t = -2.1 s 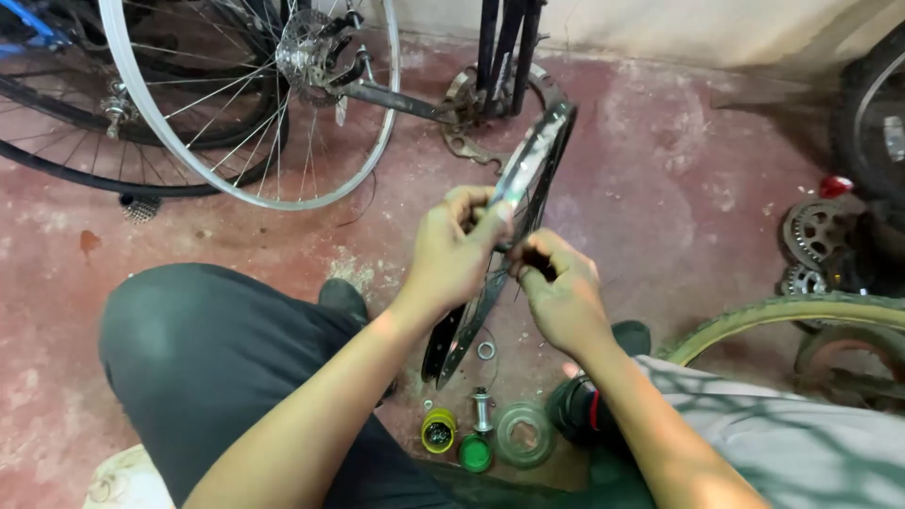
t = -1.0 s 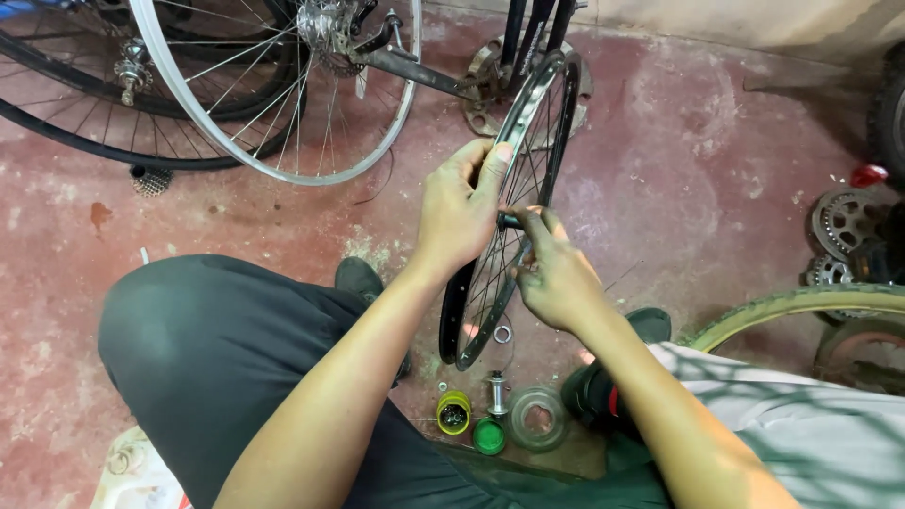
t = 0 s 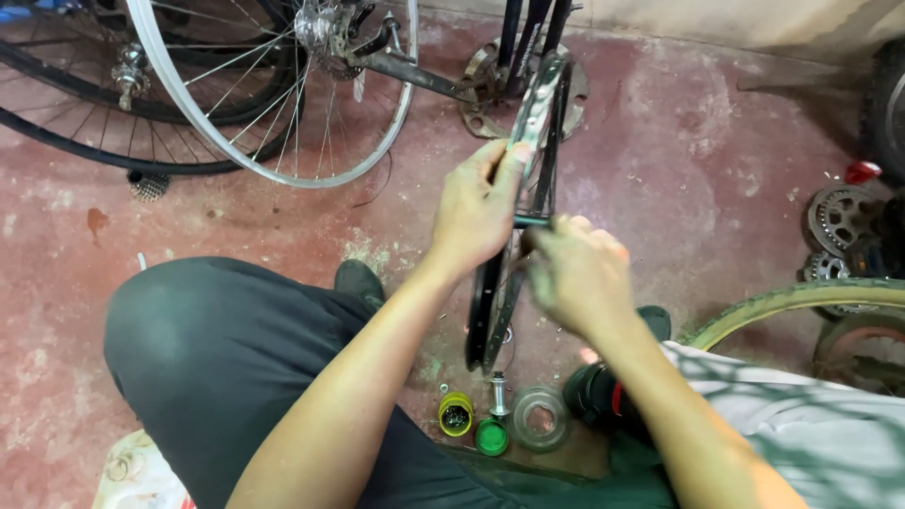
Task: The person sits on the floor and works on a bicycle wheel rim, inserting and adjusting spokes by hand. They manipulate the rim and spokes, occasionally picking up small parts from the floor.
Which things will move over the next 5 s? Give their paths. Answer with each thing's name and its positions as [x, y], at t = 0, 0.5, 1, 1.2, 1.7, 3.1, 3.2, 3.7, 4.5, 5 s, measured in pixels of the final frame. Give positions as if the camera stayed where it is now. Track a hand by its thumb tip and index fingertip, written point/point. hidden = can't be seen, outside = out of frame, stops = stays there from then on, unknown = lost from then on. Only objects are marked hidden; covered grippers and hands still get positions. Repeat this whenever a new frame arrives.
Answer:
black spoked bicycle wheel rim: [518, 216] [533, 220] [511, 216] [518, 223] [542, 227] [558, 235] [558, 235] [555, 232] [553, 231] [532, 192]
left hand: [524, 150]/[534, 156] [546, 152]/[548, 173] [509, 147]/[518, 152] [519, 161]/[527, 165] [548, 177]/[563, 182] [560, 211]/[568, 236] [559, 212]/[565, 239] [559, 210]/[567, 237] [560, 209]/[556, 244] [551, 219]/[545, 206]
right hand: [536, 259]/[535, 252] [559, 251]/[559, 259] [566, 261]/[571, 251] [547, 331]/[533, 316] [554, 230]/[552, 223] [577, 199]/[578, 195] [583, 196]/[576, 191] [579, 191]/[570, 187] [574, 187]/[567, 194] [588, 242]/[599, 235]

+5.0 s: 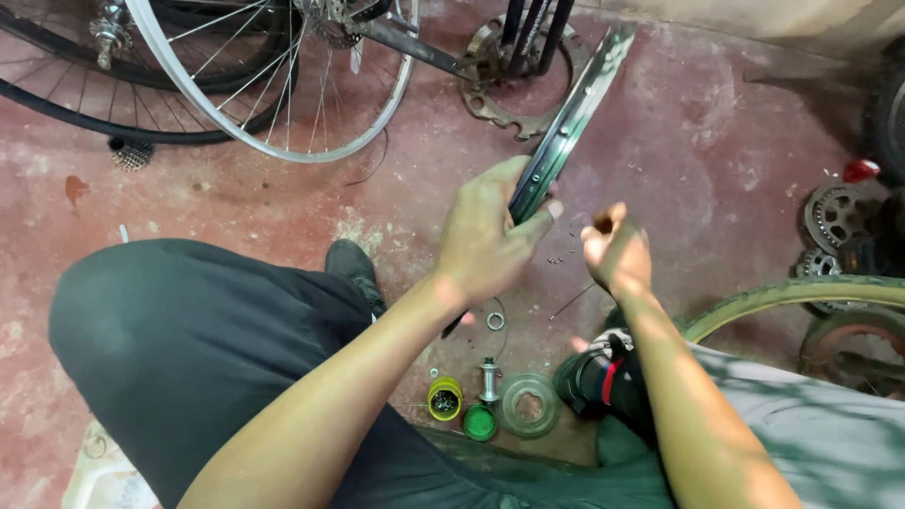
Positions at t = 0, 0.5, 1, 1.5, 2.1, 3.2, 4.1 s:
black spoked bicycle wheel rim: [537, 181] [504, 144] [501, 165] [498, 162] [500, 158] [489, 150] [490, 203]
small silver wheel hub: [489, 382] [489, 382] [489, 382] [468, 392] [443, 404] stops
left hand: [557, 211]/[551, 196] [530, 179]/[521, 162] [523, 183]/[521, 148] [520, 180]/[513, 164] [517, 181]/[514, 161] [506, 171]/[508, 139] [536, 192]/[531, 164]
right hand: [587, 232]/[599, 226] [484, 335]/[488, 315] [490, 344]/[489, 333] [469, 373]/[464, 363] [442, 388]/[430, 378] [510, 373]/[499, 376] [537, 223]/[549, 210]

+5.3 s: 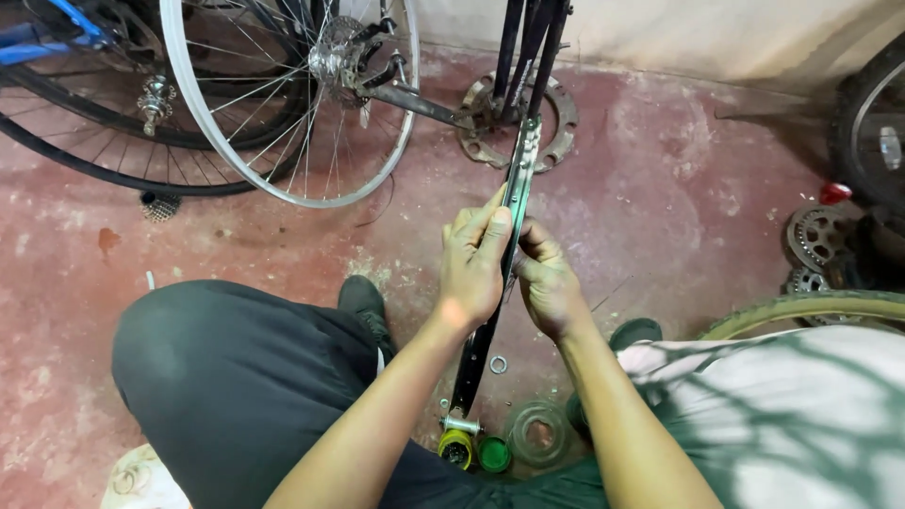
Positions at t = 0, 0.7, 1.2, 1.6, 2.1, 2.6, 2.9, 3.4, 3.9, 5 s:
black spoked bicycle wheel rim: [503, 257] [492, 259] [487, 250] [484, 257] [486, 293] [487, 311] [494, 300] [500, 280] stops
round silver spoke wrench: [498, 365] [498, 365] [517, 346] [541, 323] [596, 269] [513, 279] [515, 266] [545, 252] stops
left hand: [510, 216]/[510, 189] [490, 199]/[500, 197] [492, 196]/[492, 198] [521, 204]/[497, 238] [501, 296]/[508, 270] [525, 302]/[514, 264] [542, 274]/[517, 251] [496, 224]/[518, 252] [508, 227]/[517, 253] [522, 262]/[525, 254]
right hand: [493, 250]/[499, 247] [519, 336]/[534, 333] [501, 380]/[518, 365] [528, 317]/[537, 328] [574, 256]/[573, 236] [501, 290]/[512, 251] [495, 285]/[513, 242] [521, 275]/[549, 229] [528, 277]/[562, 227] [540, 275]/[542, 225]

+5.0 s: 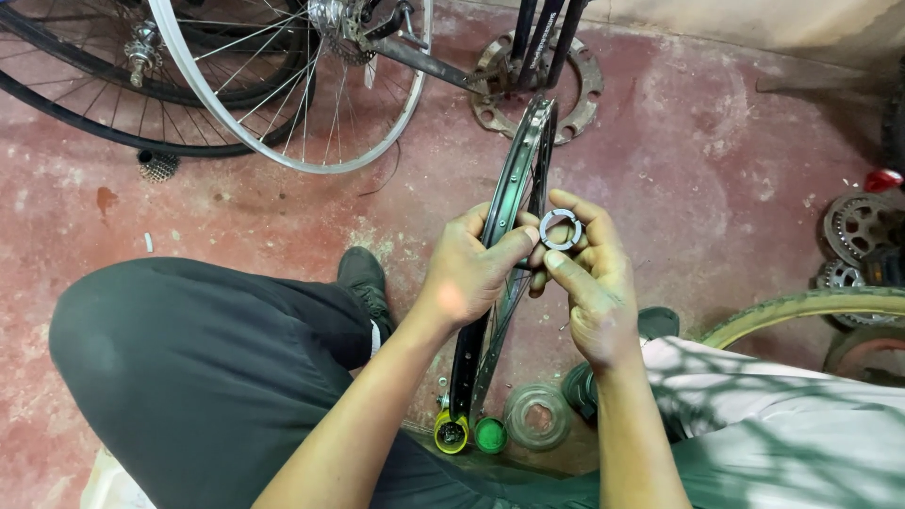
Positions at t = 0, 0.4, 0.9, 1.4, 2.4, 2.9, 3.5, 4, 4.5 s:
black spoked bicycle wheel rim: [503, 264] [504, 266] [503, 263] [502, 271] [518, 270] [522, 270] [517, 272] [518, 276] [512, 281]
round silver spoke wrench: [560, 229] [559, 229] [552, 240] [561, 243] [550, 239] [549, 241] hidden hidden [542, 233]
left hand: [531, 238]/[535, 228] [530, 235]/[533, 227] [534, 229]/[535, 225] [550, 241]/[546, 237] [518, 230]/[548, 220] [532, 240]/[551, 237] [526, 231]/[544, 234] [536, 240]/[552, 241] [525, 229]/[539, 229]
right hand: [551, 254]/[558, 195] [548, 258]/[557, 195] [549, 257]/[543, 203] [565, 252]/[579, 225] [548, 240]/[542, 221] [543, 245]/[536, 224] [556, 234]/[527, 228] [554, 227]/[538, 225] [544, 243]/[531, 241]

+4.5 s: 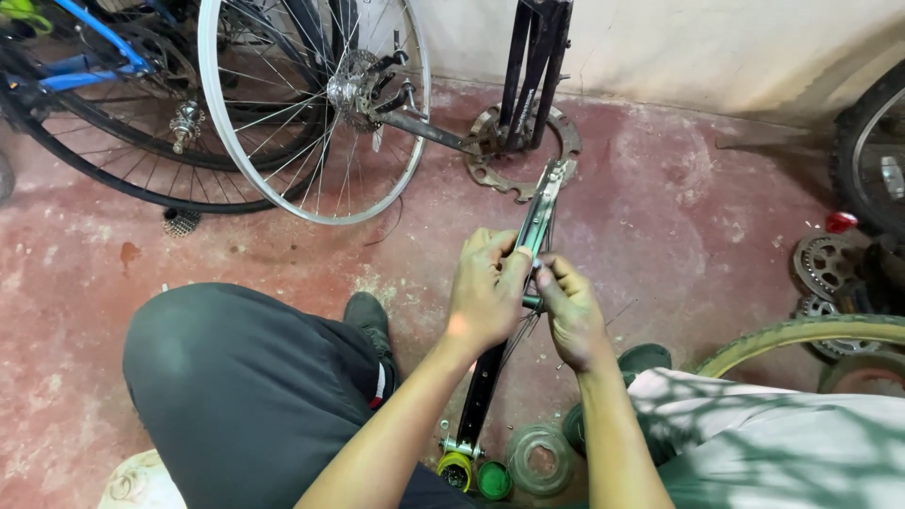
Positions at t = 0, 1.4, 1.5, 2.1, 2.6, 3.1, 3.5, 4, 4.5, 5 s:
right hand: [539, 271]/[528, 271] [536, 275]/[538, 249] [533, 283]/[534, 251] [560, 248]/[548, 267] [522, 281]/[529, 247] [569, 249]/[543, 261] [532, 280]/[531, 251] [570, 248]/[536, 262] [544, 281]/[531, 260] [560, 261]/[540, 265]

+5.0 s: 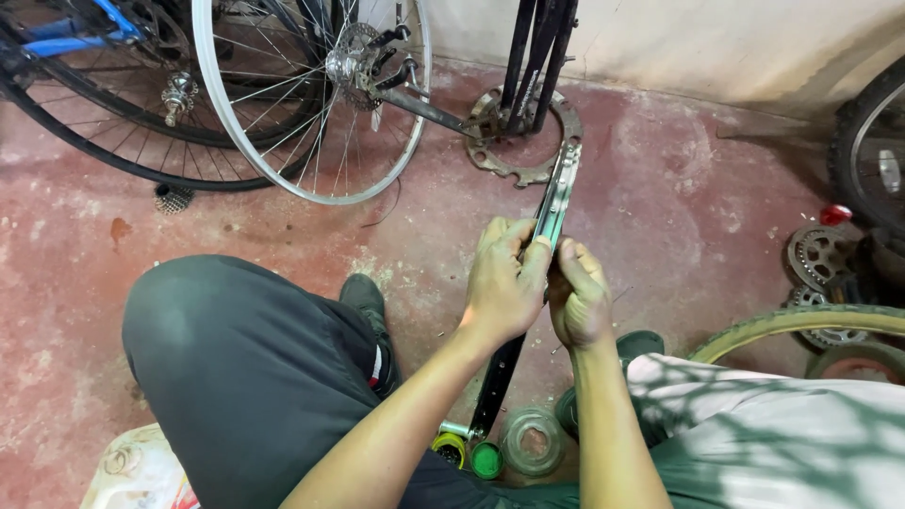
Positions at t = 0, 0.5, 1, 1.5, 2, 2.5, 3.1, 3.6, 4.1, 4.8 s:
round silver spoke wrench: hidden hidden hidden hidden hidden [603, 236] hidden hidden [562, 315] [575, 275]
left hand: [544, 248]/[554, 245] [554, 259]/[563, 249] [548, 247]/[556, 240] [547, 250]/[556, 243] [547, 252]/[555, 245] [525, 227]/[542, 239] [561, 256]/[561, 249] [555, 256]/[548, 256] [525, 227]/[533, 215] [522, 217]/[524, 209]
right hand: [568, 243]/[547, 246] [566, 239]/[549, 254] [561, 251]/[544, 240] [556, 240]/[550, 240] [549, 272]/[535, 250] [623, 226]/[598, 221] [519, 297]/[553, 319] [517, 295]/[553, 324] [512, 306]/[528, 329] [545, 263]/[546, 257]

